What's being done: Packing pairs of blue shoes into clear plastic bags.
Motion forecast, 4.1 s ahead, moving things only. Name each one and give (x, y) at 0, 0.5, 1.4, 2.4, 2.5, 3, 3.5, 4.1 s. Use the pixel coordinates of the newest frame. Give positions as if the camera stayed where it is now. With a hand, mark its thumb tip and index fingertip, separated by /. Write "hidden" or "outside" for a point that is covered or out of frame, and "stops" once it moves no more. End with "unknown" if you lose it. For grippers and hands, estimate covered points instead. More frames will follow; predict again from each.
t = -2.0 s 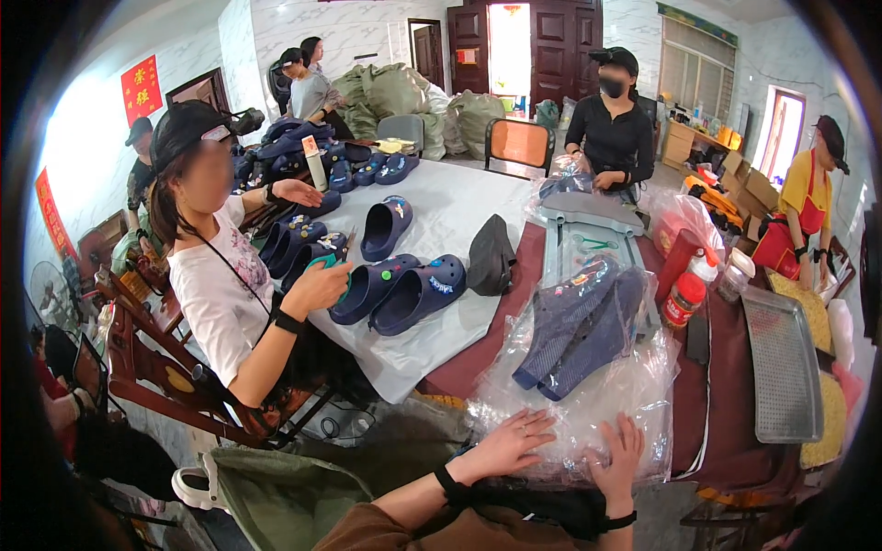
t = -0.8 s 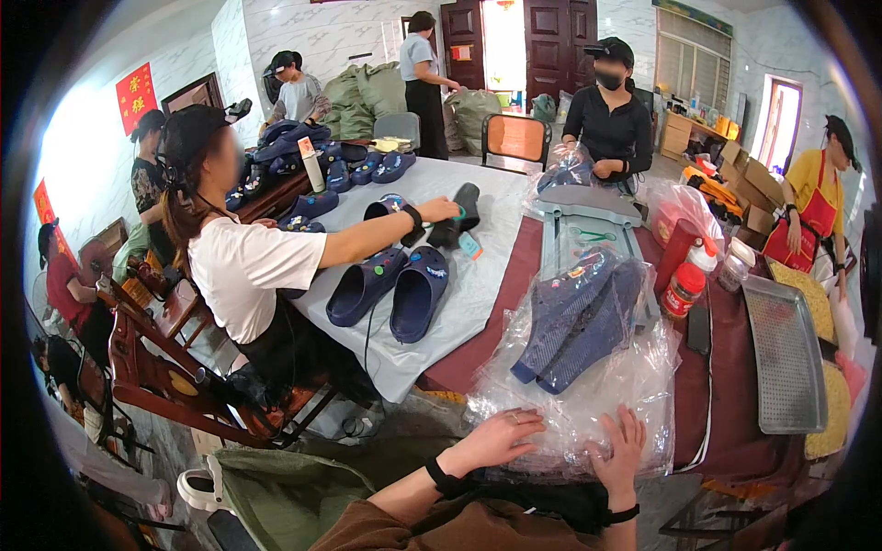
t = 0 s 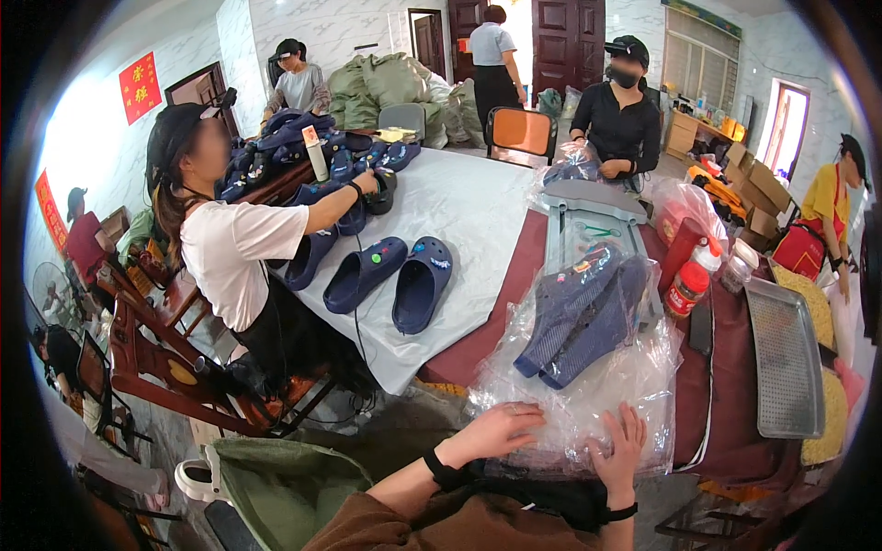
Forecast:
blue clog with green charm: (365, 274) (365, 274) (428, 271) (358, 256) stops
blue clog with lettering charm: (422, 284) (422, 284) (473, 283) (452, 288) stops
left hand: (533, 440)/(544, 421) (448, 345)/(437, 336) (428, 313)/(431, 319) (377, 307)/(383, 310) (383, 315)/(390, 318) (526, 412)/(522, 376) (551, 414)/(540, 365) (552, 415)/(549, 370)

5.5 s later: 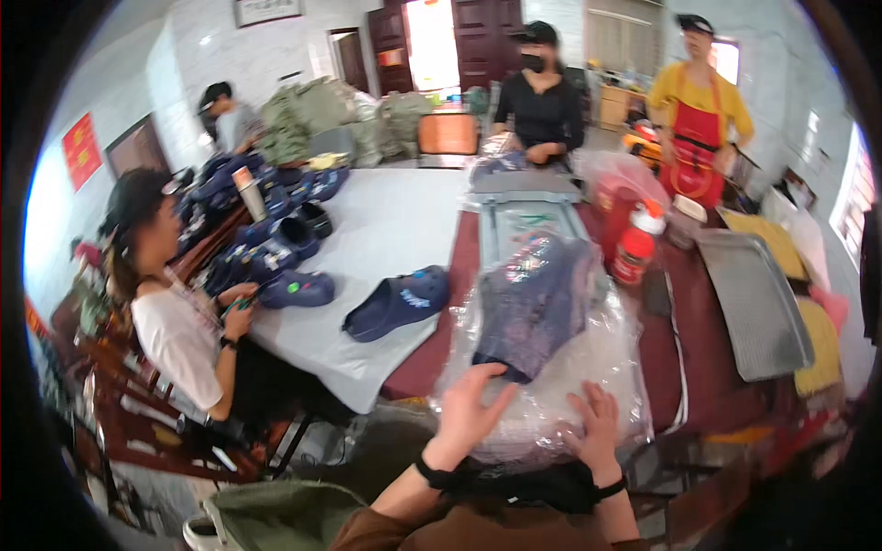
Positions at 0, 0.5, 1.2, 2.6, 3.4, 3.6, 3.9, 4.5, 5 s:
pair of blue clogs in clear plastic bag: (533, 303) (533, 303) (530, 303) (535, 350) (537, 341) (537, 329) (540, 331) stops
left hand: (511, 387)/(502, 370) (516, 373)/(455, 314) (527, 383)/(477, 335) (514, 429)/(492, 389) (515, 431)/(486, 424) (502, 414)/(473, 418) (504, 411)/(479, 391) (512, 421)/(491, 406) (521, 425)/(498, 409)
right hand: (563, 426)/(576, 396) (558, 430)/(570, 400) (559, 429)/(571, 400) (543, 433)/(576, 385) (548, 430)/(563, 430) (561, 428)/(572, 427) (547, 427)/(586, 382) (547, 427)/(558, 405) (552, 430)/(563, 423)

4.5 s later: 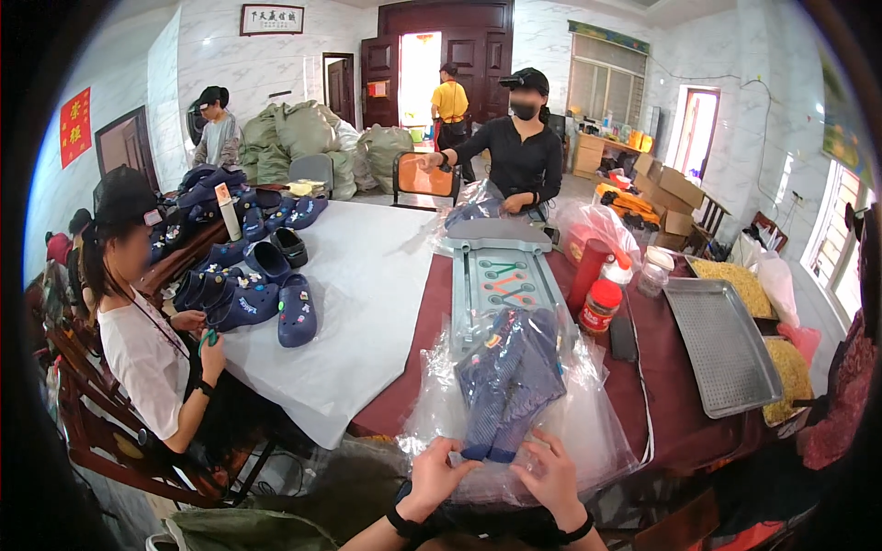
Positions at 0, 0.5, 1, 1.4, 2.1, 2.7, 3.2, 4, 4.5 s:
pair of blue clogs in clear plastic bag: (509, 383) (508, 382) (508, 383) (508, 383) (510, 385) (508, 383) (503, 383) (454, 413) (239, 525)
left hand: (480, 461)/(459, 447) (489, 465)/(466, 450) (490, 465)/(468, 450) (491, 466)/(470, 451) (491, 473)/(465, 456) (506, 479)/(461, 408) (500, 461)/(444, 411) (415, 448)/(392, 392) (219, 528)/(203, 499)
right hand: (515, 467)/(525, 447) (520, 470)/(530, 463) (518, 469)/(531, 460) (519, 470)/(533, 464) (525, 466)/(535, 463) (508, 484)/(541, 426) (503, 501)/(513, 453) (535, 477)/(541, 449) (537, 470)/(540, 445)

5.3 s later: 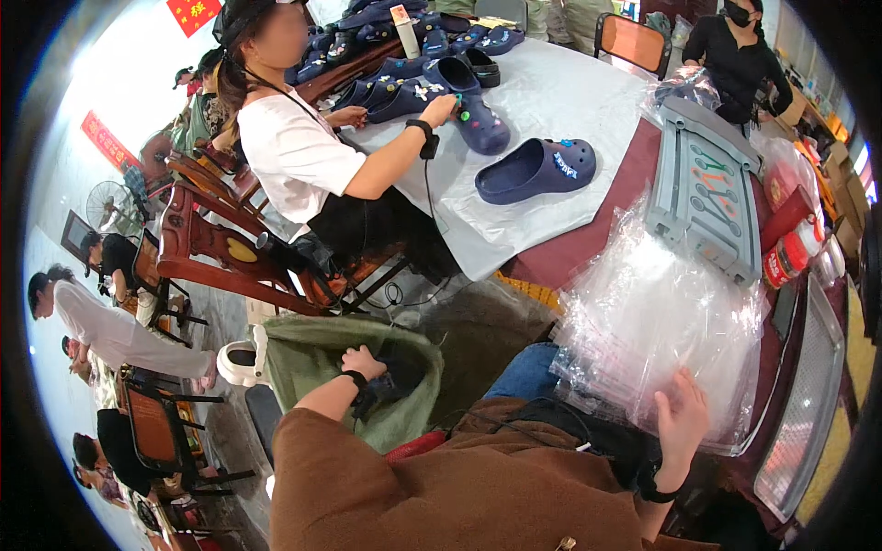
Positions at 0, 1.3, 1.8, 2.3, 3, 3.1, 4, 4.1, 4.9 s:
blue clog with green charm: (480, 124) (480, 124) (480, 124) (480, 124) (523, 131) (517, 133) (641, 172) (683, 200) (696, 308)
blue clog with lettering charm: (537, 171) (537, 171) (537, 171) (537, 171) (537, 171) (537, 171) (663, 235) (700, 275) (717, 356)
left hand: (384, 367)/(363, 353) (408, 384)/(397, 372) (439, 357)/(424, 356) (516, 152)/(498, 121) (522, 140)/(508, 113) (524, 136)/(502, 121) (627, 226)/(599, 223) (661, 263)/(644, 249) (689, 425)/(704, 385)
right hand: (665, 398)/(680, 376) (665, 395)/(680, 370) (656, 397)/(676, 376) (649, 392)/(671, 370) (645, 403)/(668, 379) (645, 403)/(669, 379) (653, 395)/(695, 361) (662, 387)/(724, 343) (701, 391)/(722, 372)

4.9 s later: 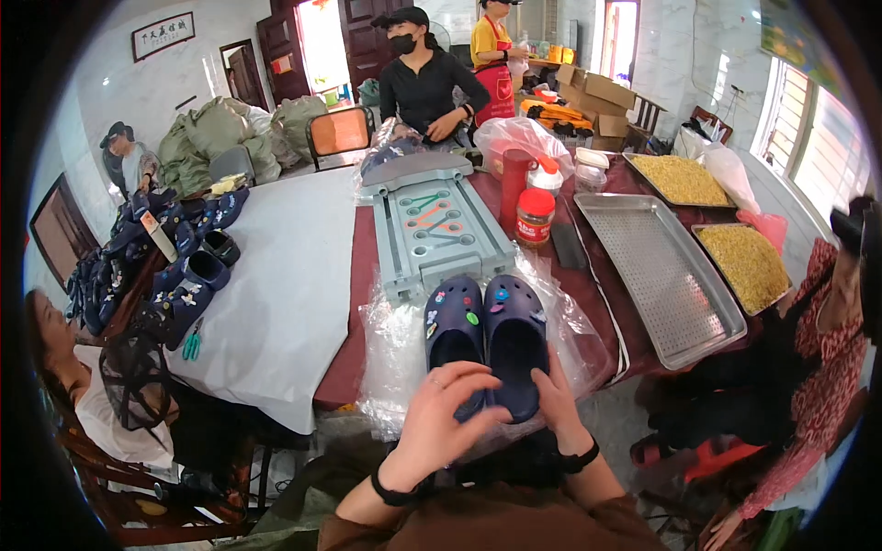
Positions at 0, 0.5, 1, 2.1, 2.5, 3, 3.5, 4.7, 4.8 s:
blue clog with green charm: (453, 337) (453, 337) (453, 337) (453, 337) (453, 337) (453, 337) (453, 337) (406, 333) (397, 333)
blue clog with lettering charm: (515, 342) (504, 348) (502, 332) (492, 337) (492, 337) (492, 337) (492, 337) (514, 326) (502, 324)
left hand: (508, 422)/(493, 386) outside (618, 514)/(606, 474) (488, 406)/(486, 399) (490, 407)/(487, 400) (492, 407)/(489, 400) (491, 405)/(488, 398) (421, 392)/(410, 368) (415, 386)/(410, 361)
right hand: (533, 371)/(541, 340) (516, 380)/(536, 341) (504, 369)/(534, 333) (473, 402)/(509, 348) (473, 405)/(510, 349) (474, 405)/(514, 348) (473, 403)/(510, 349) (525, 364)/(515, 351) (518, 361)/(511, 347)

